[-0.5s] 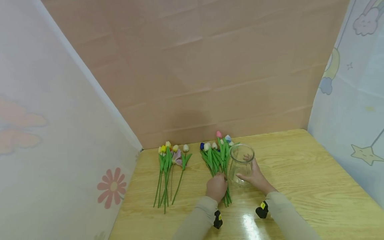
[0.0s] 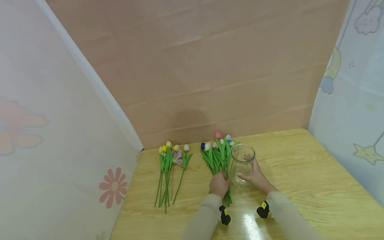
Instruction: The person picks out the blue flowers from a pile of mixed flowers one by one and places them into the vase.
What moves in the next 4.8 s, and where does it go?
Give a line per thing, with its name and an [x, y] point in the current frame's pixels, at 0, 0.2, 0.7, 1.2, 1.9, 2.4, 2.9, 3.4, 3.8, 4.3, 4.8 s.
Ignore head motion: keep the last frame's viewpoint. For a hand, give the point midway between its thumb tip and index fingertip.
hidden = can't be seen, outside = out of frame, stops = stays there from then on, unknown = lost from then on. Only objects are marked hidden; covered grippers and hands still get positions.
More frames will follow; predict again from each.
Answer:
pink tulip: [221, 158] [218, 160] [213, 158] [188, 153] [175, 168] [180, 166] stops
white tulip: [212, 167] [212, 167] [212, 167] [212, 167] [212, 167] [212, 167] [212, 167] [212, 167] [212, 166] [212, 165] [210, 158]
left hand: [232, 183] [229, 178] [217, 165] [191, 166] [177, 181] [177, 188] [195, 173] [225, 178] [229, 185] [222, 175] [214, 162]

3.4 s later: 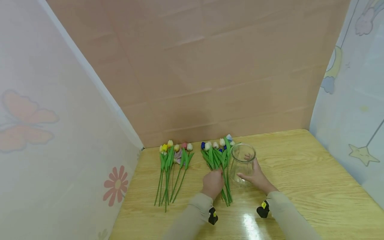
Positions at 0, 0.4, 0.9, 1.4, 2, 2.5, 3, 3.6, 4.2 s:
white tulip: [212, 165] [212, 165] [212, 165] [211, 158] [178, 146] [178, 162] stops
left hand: [225, 178] [229, 185] [222, 174] [214, 161] [185, 162] [179, 174] [177, 177] [194, 168] [226, 177]

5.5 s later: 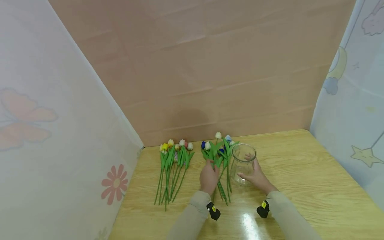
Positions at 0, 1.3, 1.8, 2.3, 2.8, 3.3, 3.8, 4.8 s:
white tulip: [215, 158] [174, 162] stops
white tulip: [211, 159] [211, 159] [211, 159] [211, 159] [211, 159] [213, 166] [211, 166] [199, 155]
left hand: [218, 164] [177, 173] [176, 175] [200, 169] [221, 181] [220, 182] [219, 181] [202, 163]

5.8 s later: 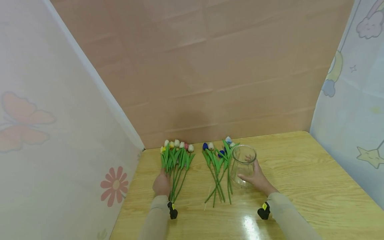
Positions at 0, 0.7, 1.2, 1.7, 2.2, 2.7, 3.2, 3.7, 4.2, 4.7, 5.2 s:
dark blue tulip: [209, 166] [209, 166] [209, 166] [209, 166] [205, 165] [202, 161] [208, 151] [209, 153] [211, 152] [215, 153] [228, 135]
left hand: [169, 174] [179, 170] [213, 173] [218, 183] [210, 177] [205, 169] [210, 170] [211, 171] [212, 169] [215, 171] [206, 173]

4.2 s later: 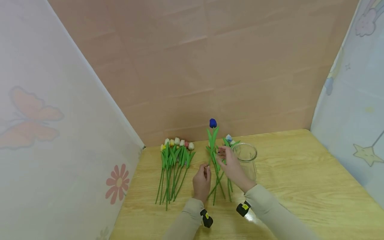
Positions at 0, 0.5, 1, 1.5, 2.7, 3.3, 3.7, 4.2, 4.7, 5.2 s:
dark blue tulip: [211, 151] [215, 151] [229, 135] [265, 125] [246, 147] stops
pale pink tulip: [215, 165] [215, 165] [215, 165] [215, 165] [215, 165] [215, 165] [215, 165] [215, 165] [201, 150] [170, 151]
left hand: [212, 168] [215, 170] [207, 171] [205, 173] [205, 174] [213, 179] [223, 184] [222, 184] [201, 163] [174, 162]
right hand: [220, 153] [218, 149] [230, 132] [268, 121] [259, 145] [252, 166] stops

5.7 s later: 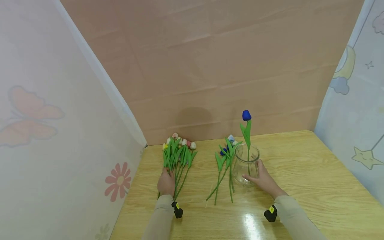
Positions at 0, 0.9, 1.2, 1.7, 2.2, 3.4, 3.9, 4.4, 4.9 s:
dark blue tulip: [220, 169] [220, 169] [220, 169] [218, 169] [211, 158] [214, 150] [218, 153] [263, 130] [260, 145]
left hand: [173, 173] [211, 170] [219, 185] [218, 182] [212, 167] [217, 166] [218, 168] [213, 172] [213, 173]
right hand: [254, 168] [253, 168] [253, 168] [253, 167] [254, 167] [221, 151] [221, 150] [266, 129] [266, 140]

